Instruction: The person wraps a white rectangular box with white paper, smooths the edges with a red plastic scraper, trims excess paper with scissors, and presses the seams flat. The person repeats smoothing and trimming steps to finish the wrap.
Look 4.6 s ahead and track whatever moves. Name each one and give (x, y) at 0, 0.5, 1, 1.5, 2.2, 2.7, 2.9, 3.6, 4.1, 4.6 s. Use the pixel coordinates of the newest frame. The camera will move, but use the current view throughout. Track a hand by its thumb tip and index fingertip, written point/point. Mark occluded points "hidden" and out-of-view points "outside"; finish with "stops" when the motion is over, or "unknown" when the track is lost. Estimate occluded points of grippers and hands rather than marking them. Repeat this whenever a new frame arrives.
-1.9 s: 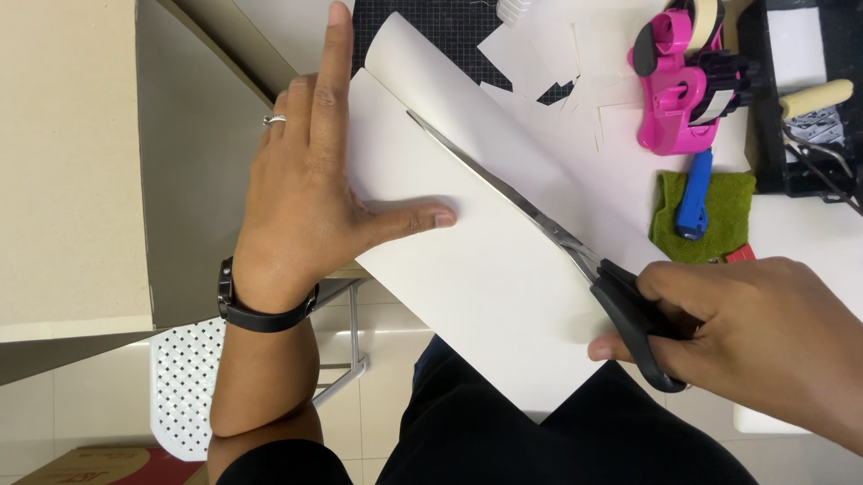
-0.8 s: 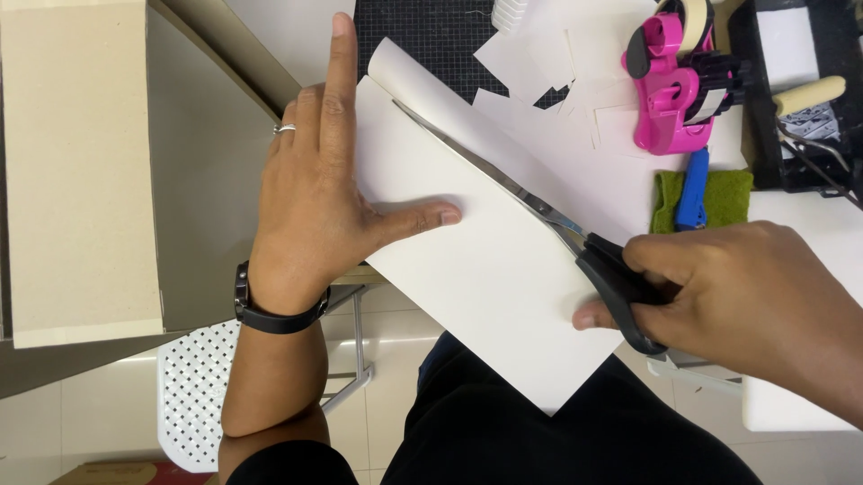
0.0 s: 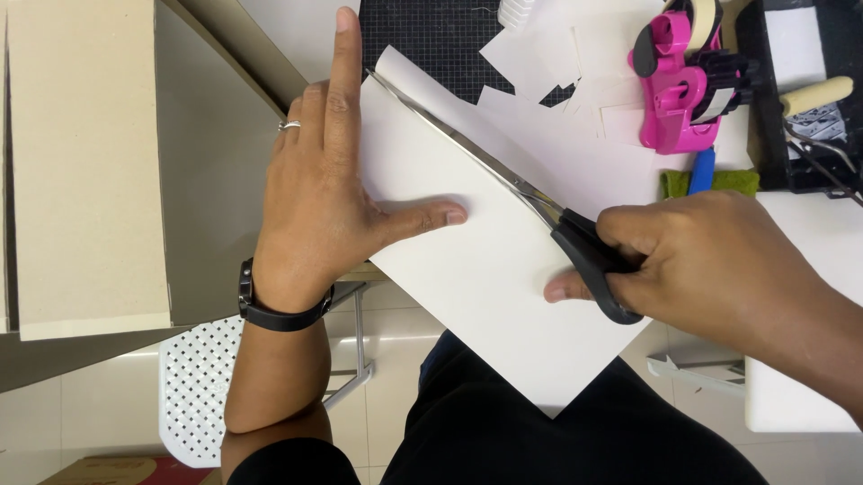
white rectangular box: (488, 259) (491, 254) (517, 230) (527, 214) (523, 218) (526, 218) (519, 215) (530, 197) (498, 212) (434, 278)
black-handled scissors: (529, 193) (518, 177) (528, 159) (527, 145) (500, 125) (504, 124) (634, 63) (586, 123) (575, 123) (575, 123)
left hand: (472, 216)/(338, 30) (477, 213)/(321, 23) (496, 190)/outside (503, 171)/outside (498, 177)/outside (495, 175)/outside (491, 174)/outside (494, 133)/(452, 16) (473, 156)/(412, 97) (365, 254)/(246, 243)
right hand: (553, 302)/(635, 285) (529, 274)/(622, 264) (535, 250)/(626, 239) (541, 233)/(627, 222) (510, 226)/(611, 195) (528, 211)/(608, 186) (613, 130)/(642, 125) (599, 167)/(633, 142) (718, 195)/(747, 183) (685, 201)/(708, 199)

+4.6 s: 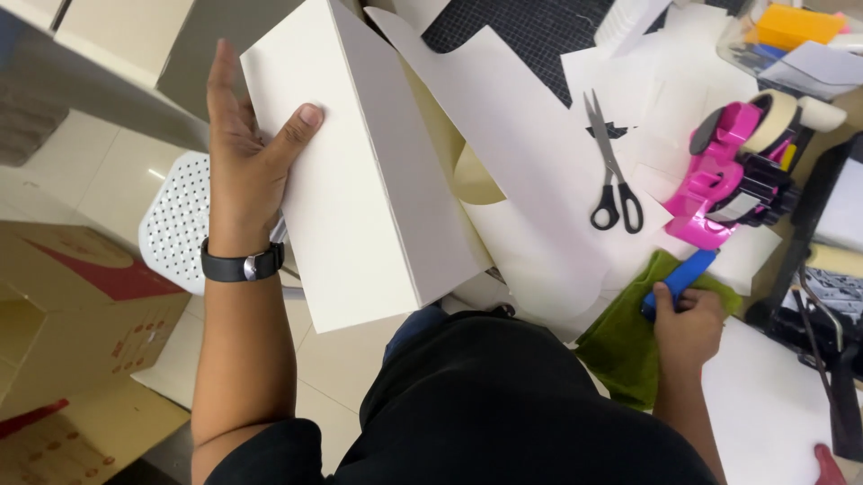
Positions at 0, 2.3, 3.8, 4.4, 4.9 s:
white rectangular box: (367, 175) (477, 156) (368, 145) (356, 154) (354, 156)
red plastic scraper: hidden (732, 352) outside outside (357, 104)
left hand: (312, 107)/(232, 48) (508, 71)/(512, 54) (336, 65)/outside (321, 69)/outside (326, 68)/outside
right hand: (661, 286)/(684, 297) (741, 363)/(748, 358) outside (385, 14)/outside (362, 120)/(349, 53)

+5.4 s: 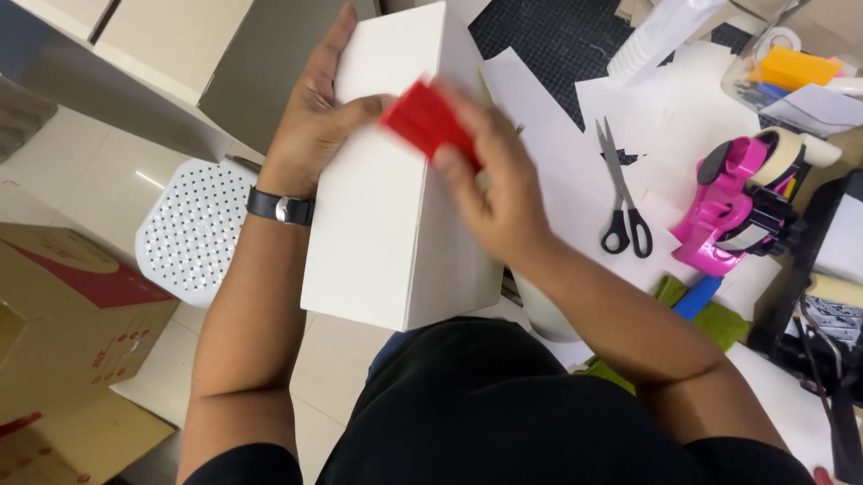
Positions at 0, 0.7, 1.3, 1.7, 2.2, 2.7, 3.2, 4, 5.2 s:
white rectangular box: (402, 182) (397, 198) (390, 202) (376, 197) (361, 208) (353, 208) (353, 205) (515, 172) (517, 164)
red plastic scraper: (429, 124) (415, 178) (429, 187) (373, 256) (418, 187) (369, 144) (379, 110) (588, 92) (597, 150)
left hand: (388, 98)/(351, 9) (395, 105)/(382, 49) (392, 107)/(382, 89) (374, 116)/(366, 103) (314, 97)/(319, 103) (318, 108)/(315, 76) (325, 110)/(320, 68) (514, 130)/(450, 15) (523, 127)/(465, 16)
right hand: (445, 150)/(445, 88) (437, 202)/(430, 146) (435, 215)/(445, 157) (393, 277)/(387, 230) (421, 203)/(431, 151) (375, 158)/(374, 108) (386, 124)/(385, 69) (576, 104)/(610, 47) (620, 100)/(569, 77)

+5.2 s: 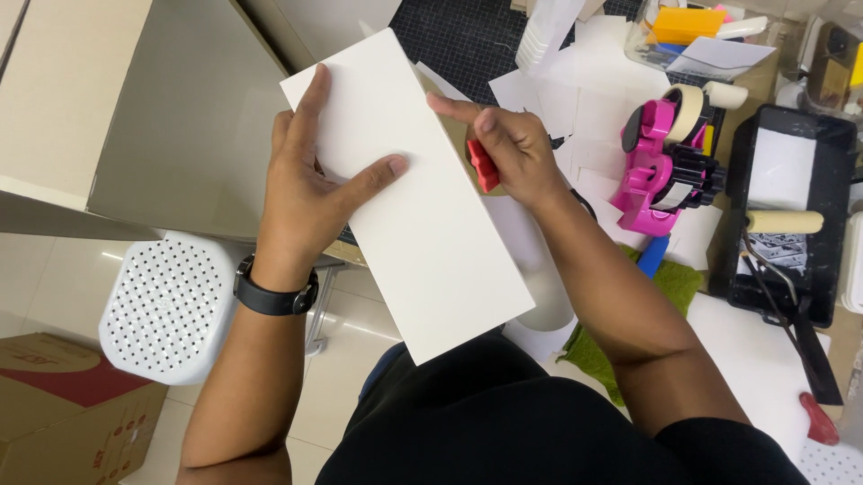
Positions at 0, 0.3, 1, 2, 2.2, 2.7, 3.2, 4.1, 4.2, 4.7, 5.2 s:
white rectangular box: (409, 195) (411, 193) (423, 201) stops
red plastic scraper: (481, 164) (490, 121) (430, 38) (505, 89) (493, 90) (476, 102) (474, 97) (461, 99) (460, 103) (459, 108) (469, 126)
left hand: (400, 163)/(318, 70) (401, 165)/(321, 71) (421, 121)/(379, 54) (418, 111)/(385, 53) stops
right hand: (482, 117)/(439, 101) (506, 93)/(463, 67) (428, 52)/outside (496, 97)/(495, 38) (488, 98)/(483, 41) (478, 101)/(457, 65) (481, 88)/(456, 63) (478, 85)/(446, 70) (481, 85)/(444, 79) (485, 82)/(441, 88) (495, 91)/(446, 103)

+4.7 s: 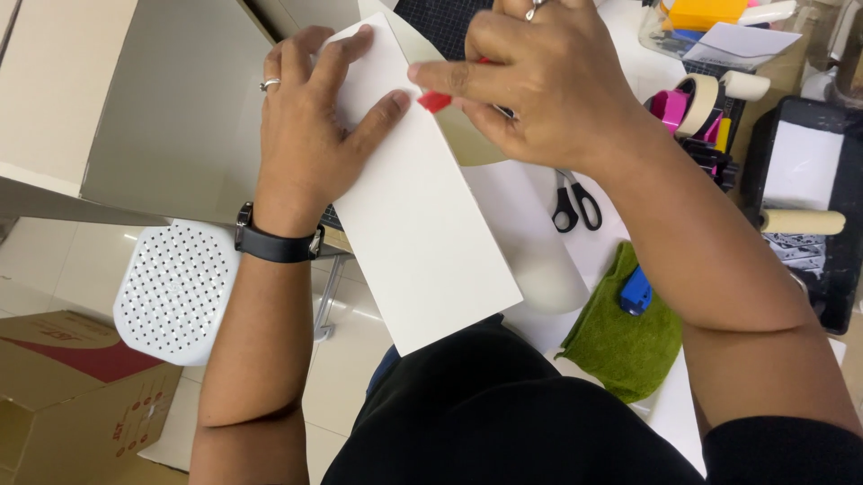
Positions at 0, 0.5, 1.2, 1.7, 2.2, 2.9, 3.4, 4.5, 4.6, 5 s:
red plastic scraper: (437, 98) (445, 117) (462, 174) (468, 201) (472, 170) (465, 200) (463, 209) (502, 104) (484, 77) (423, 76)
right hand: (465, 70)/(416, 77) (472, 80)/(420, 93) (478, 128)/(433, 151) (497, 153)/(445, 175) (465, 130)/(466, 148) (485, 151)/(448, 174) (451, 177)/(455, 184) (493, 107)/(495, 66) (479, 79)/(472, 39) (455, 47)/(405, 48)

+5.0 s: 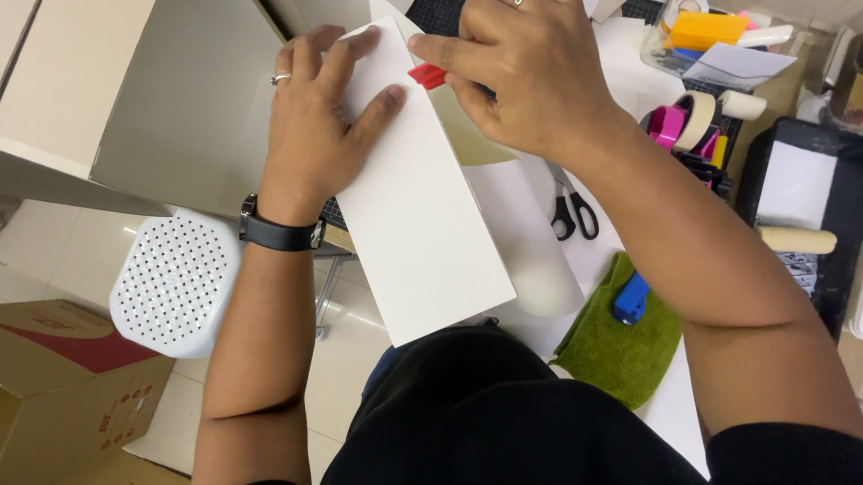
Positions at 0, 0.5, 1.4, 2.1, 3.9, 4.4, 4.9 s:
red plastic scraper: (430, 75) (428, 84) (435, 114) (466, 197) hidden hidden hidden
right hand: (462, 50)/(414, 47) (455, 56)/(413, 56) (469, 76)/(417, 94) (485, 148)/(452, 168) unknown

